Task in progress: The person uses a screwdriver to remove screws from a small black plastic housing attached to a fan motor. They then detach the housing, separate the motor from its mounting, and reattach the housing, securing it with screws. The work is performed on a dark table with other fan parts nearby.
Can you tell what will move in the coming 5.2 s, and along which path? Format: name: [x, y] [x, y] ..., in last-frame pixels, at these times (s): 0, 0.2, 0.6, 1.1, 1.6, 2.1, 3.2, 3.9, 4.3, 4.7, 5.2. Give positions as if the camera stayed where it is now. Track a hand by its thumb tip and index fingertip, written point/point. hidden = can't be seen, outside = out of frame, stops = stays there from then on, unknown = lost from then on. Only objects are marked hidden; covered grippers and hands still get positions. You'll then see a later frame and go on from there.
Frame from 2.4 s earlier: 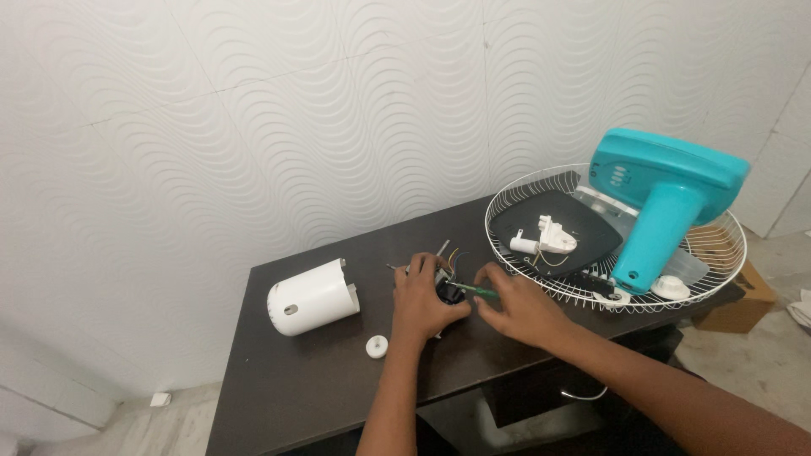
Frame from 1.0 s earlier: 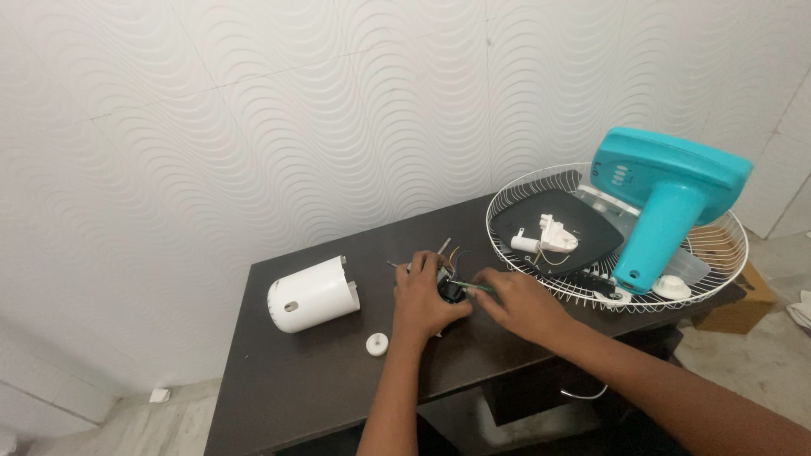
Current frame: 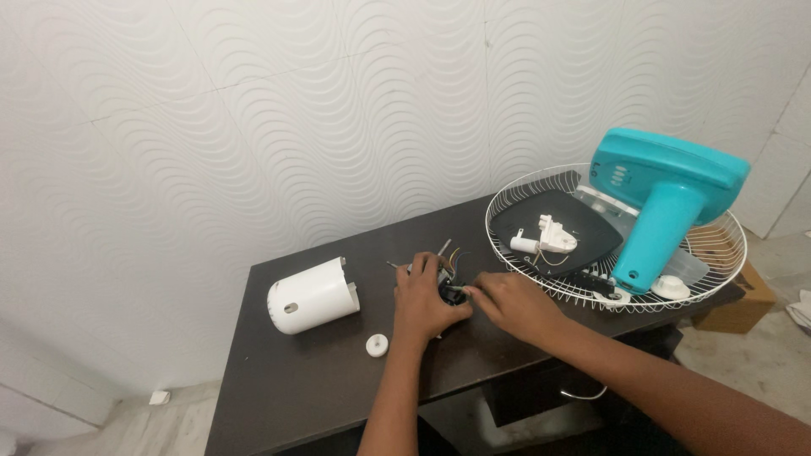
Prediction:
green-handled screwdriver: [469, 290] [476, 290] [477, 288] [468, 285] [482, 290] [476, 292] [490, 287] [500, 287] [496, 299] [503, 297] [503, 297]
small white plastic disc: [376, 345] [376, 345] [376, 345] [376, 345] [376, 345] [376, 345] [376, 345] [376, 345] [376, 339] [430, 310] [461, 327]
left hand: [467, 307]/[444, 266] [468, 306]/[444, 266] [467, 308]/[444, 266] [466, 308]/[444, 266] [469, 306]/[446, 268] [470, 302]/[446, 267] [465, 305]/[446, 264] [374, 305]/[369, 293] [391, 347]/[378, 325] [436, 319]/[428, 311] [465, 335]/[461, 325]
right hand: [467, 294]/[481, 292] [473, 298]/[475, 289] [474, 297]/[476, 287] [480, 299]/[472, 281] [474, 300]/[481, 292] [469, 295]/[471, 291] [473, 287]/[475, 293] [488, 299]/[486, 284] [478, 309]/[488, 290] [476, 318]/[470, 291] [471, 336]/[462, 319]

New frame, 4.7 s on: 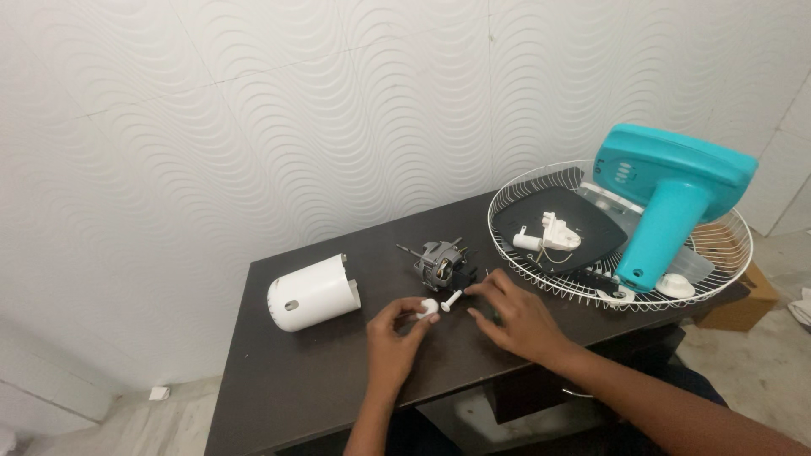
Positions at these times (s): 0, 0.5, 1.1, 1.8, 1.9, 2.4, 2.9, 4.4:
fan motor with black gear housing: [441, 265] [441, 265] [442, 266] [446, 272] [444, 271] [392, 268] [397, 275] [418, 295]
small white plastic disc: [428, 308] [459, 325] [483, 282] [486, 278] [483, 281] [466, 310] [460, 310] [431, 251]
left hand: [435, 318]/[426, 309] [463, 334]/[459, 323] [448, 329]/[438, 261] [464, 298]/[446, 251] [461, 293]/[440, 249] [379, 265]/[374, 247] [367, 266]/[385, 249] [375, 259]/[421, 265]
right hand: [474, 316]/[469, 289] [469, 335]/[461, 318] [485, 293]/[486, 284] [488, 289]/[486, 281] [485, 290]/[486, 282] [468, 316]/[473, 304] [466, 305]/[466, 306] [441, 268]/[424, 239]

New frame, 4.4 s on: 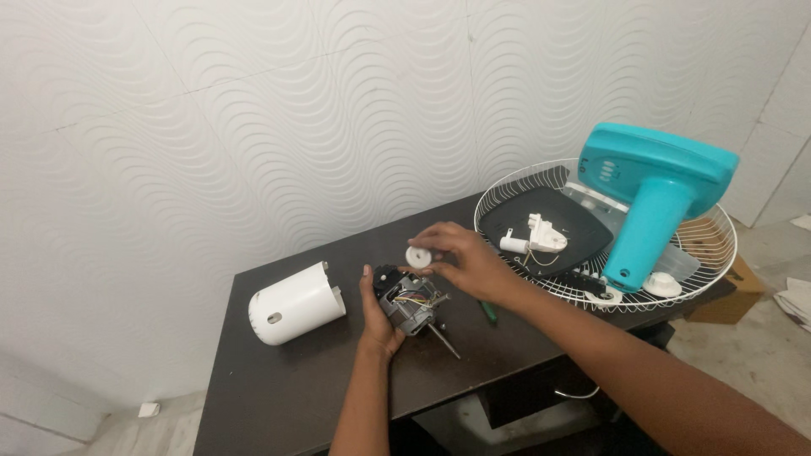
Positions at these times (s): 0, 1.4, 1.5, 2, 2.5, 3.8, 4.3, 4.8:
fan motor with black gear housing: [407, 301] [411, 307] [411, 307] [410, 307] [408, 309] [426, 301] [422, 296] [422, 293]
small white plastic disc: [418, 256] [398, 275] [398, 275] [395, 271] [395, 272] [454, 297] stops
left hand: [362, 266]/[410, 270] [366, 267]/[418, 272] [367, 267]/[418, 272] [363, 269]/[420, 276] [360, 267]/[420, 281] [467, 275]/[436, 270] [425, 270]/[416, 257] [429, 335]/[429, 278]
right hand: [429, 273]/[410, 244] [415, 273]/[388, 270] [419, 272]/[387, 268] [431, 275]/[418, 247] [446, 326]/[448, 318] [464, 301]/[463, 288] stops

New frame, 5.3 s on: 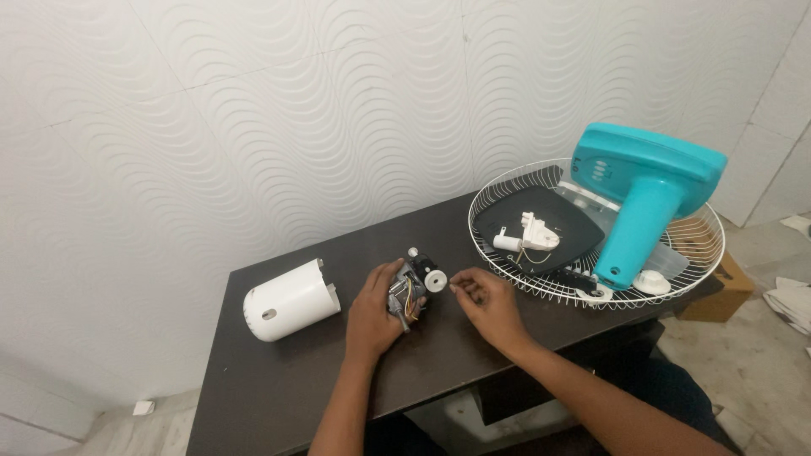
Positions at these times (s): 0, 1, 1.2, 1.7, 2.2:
left hand: [425, 299]/[400, 260] [431, 288]/[396, 272] [441, 293]/[401, 268] stops

